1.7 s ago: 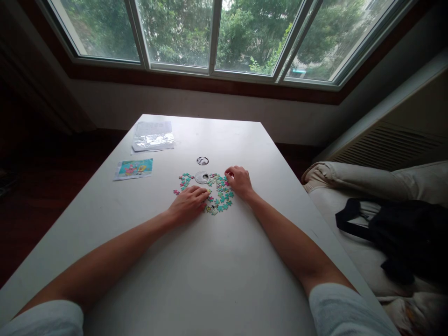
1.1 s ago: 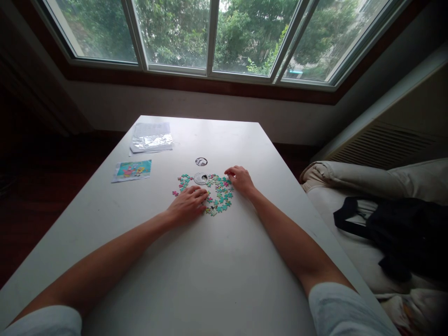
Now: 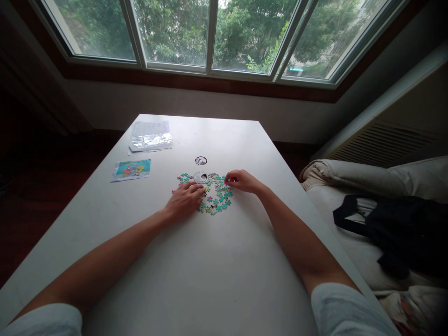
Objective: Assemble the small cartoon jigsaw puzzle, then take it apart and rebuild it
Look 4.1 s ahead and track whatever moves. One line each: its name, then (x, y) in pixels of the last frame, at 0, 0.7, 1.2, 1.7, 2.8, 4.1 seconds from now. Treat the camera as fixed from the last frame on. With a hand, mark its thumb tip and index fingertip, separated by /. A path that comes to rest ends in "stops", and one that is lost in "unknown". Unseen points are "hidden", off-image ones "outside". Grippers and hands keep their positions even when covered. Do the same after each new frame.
small jigsaw piece: (227, 180) (222, 182) (221, 182) (212, 181) (208, 184) (206, 187)
left hand: (202, 199)/(208, 192) (204, 202)/(211, 192) (201, 197)/(206, 190) (197, 190)/(200, 190) (195, 187)/(200, 186) (200, 191)/(205, 187)
right hand: (227, 183)/(225, 184) (220, 185)/(220, 184) (223, 185)/(220, 183) (212, 184)/(211, 183) (210, 185)/(208, 186) (208, 190)/(206, 189)

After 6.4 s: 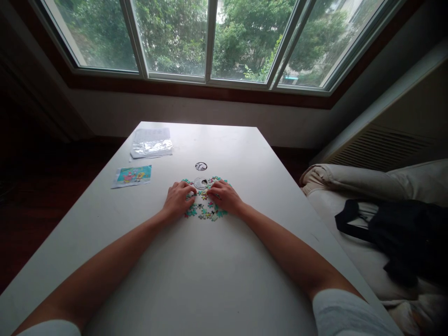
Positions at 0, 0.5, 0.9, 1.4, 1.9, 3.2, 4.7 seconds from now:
left hand: (194, 197)/(197, 193) (192, 197)/(191, 196) (194, 200)/(194, 200) (190, 195)/(191, 195) (189, 194)/(189, 195) (201, 205)/(208, 200) (205, 208)/(210, 199)

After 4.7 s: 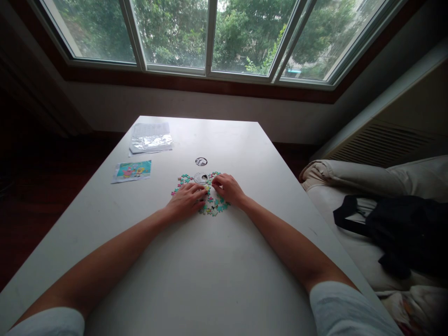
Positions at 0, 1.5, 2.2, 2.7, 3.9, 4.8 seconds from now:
bunch of mostly teal jigsaw pieces: (217, 203) (217, 203) (219, 194) (220, 193) (221, 184) (223, 184)
left hand: (205, 202)/(210, 193) (207, 206)/(211, 192) (202, 205)/(199, 185) (203, 203)/(195, 182) (193, 191)/(193, 175) (196, 189)/(197, 173)
right hand: (214, 185)/(213, 186) (214, 184)/(210, 177) (206, 205)/(210, 184) (210, 201)/(214, 182) (213, 190)/(210, 177) (215, 193)/(213, 175)

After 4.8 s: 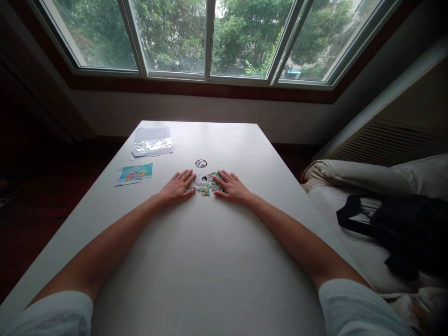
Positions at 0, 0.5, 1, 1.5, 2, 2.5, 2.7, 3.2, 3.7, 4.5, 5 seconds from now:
small jigsaw piece: hidden (215, 173) (214, 171) (213, 169) (211, 175) (198, 184) (200, 185) (203, 189) stops
left hand: (195, 191)/(197, 175) (196, 191)/(198, 175) (194, 185)/(197, 173) (196, 191)/(203, 186) (198, 193)/(204, 191) (195, 189)/(198, 191) (195, 189)/(198, 190) (198, 198)/(203, 197) (198, 201)/(203, 199) (197, 199)/(204, 198) (190, 185)/(195, 184)
right hand: (215, 194)/(213, 177) (217, 171)/(214, 169) (213, 171)/(212, 171) (213, 172)/(213, 170) (213, 176)/(210, 176) (201, 191)/(197, 188) (202, 187)/(199, 186) (204, 192)/(205, 190) (205, 193)/(205, 190) (204, 193)/(205, 191) (207, 188)/(206, 189)

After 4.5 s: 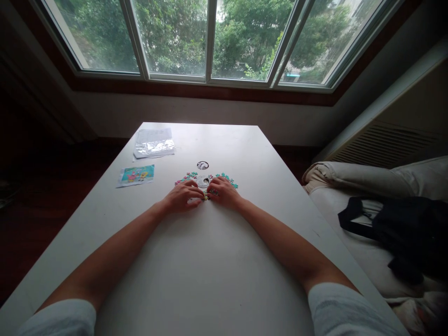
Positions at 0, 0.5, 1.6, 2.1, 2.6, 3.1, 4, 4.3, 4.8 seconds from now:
left hand: (200, 201)/(207, 201) (193, 187)/(197, 186) (195, 191)/(197, 180) (194, 192)/(199, 190) (197, 194)/(199, 193) (196, 194)/(197, 194) (198, 191)/(199, 176) stops
right hand: (207, 195)/(208, 193) (210, 190)/(209, 190) (207, 193)/(208, 193) (209, 191)/(208, 191) (210, 190)/(209, 191) (212, 185)/(212, 186) (226, 175)/(221, 172) (228, 179)/(222, 175) (232, 186)/(228, 185)

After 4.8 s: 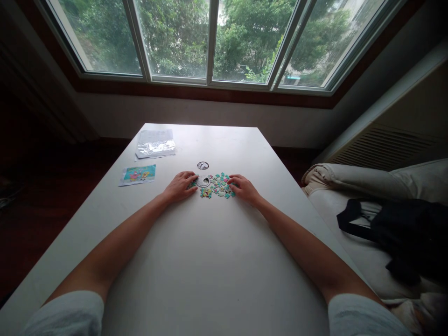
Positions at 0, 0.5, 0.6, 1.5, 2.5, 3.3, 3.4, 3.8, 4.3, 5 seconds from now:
small jigsaw piece: hidden hidden hidden (235, 189) (234, 189) (217, 192) (216, 192) (215, 194) stops
left hand: (196, 187)/(200, 177) (193, 189)/(197, 179) (193, 190)/(197, 179) (196, 189)/(201, 183) (206, 201)/(212, 200) stops
right hand: (231, 186)/(227, 185) (233, 194)/(230, 187) (235, 192)/(232, 187) (236, 189)/(234, 188) (235, 189)/(235, 186) (220, 194)/(216, 193) (219, 195)/(216, 194) (217, 199)/(214, 197) stops

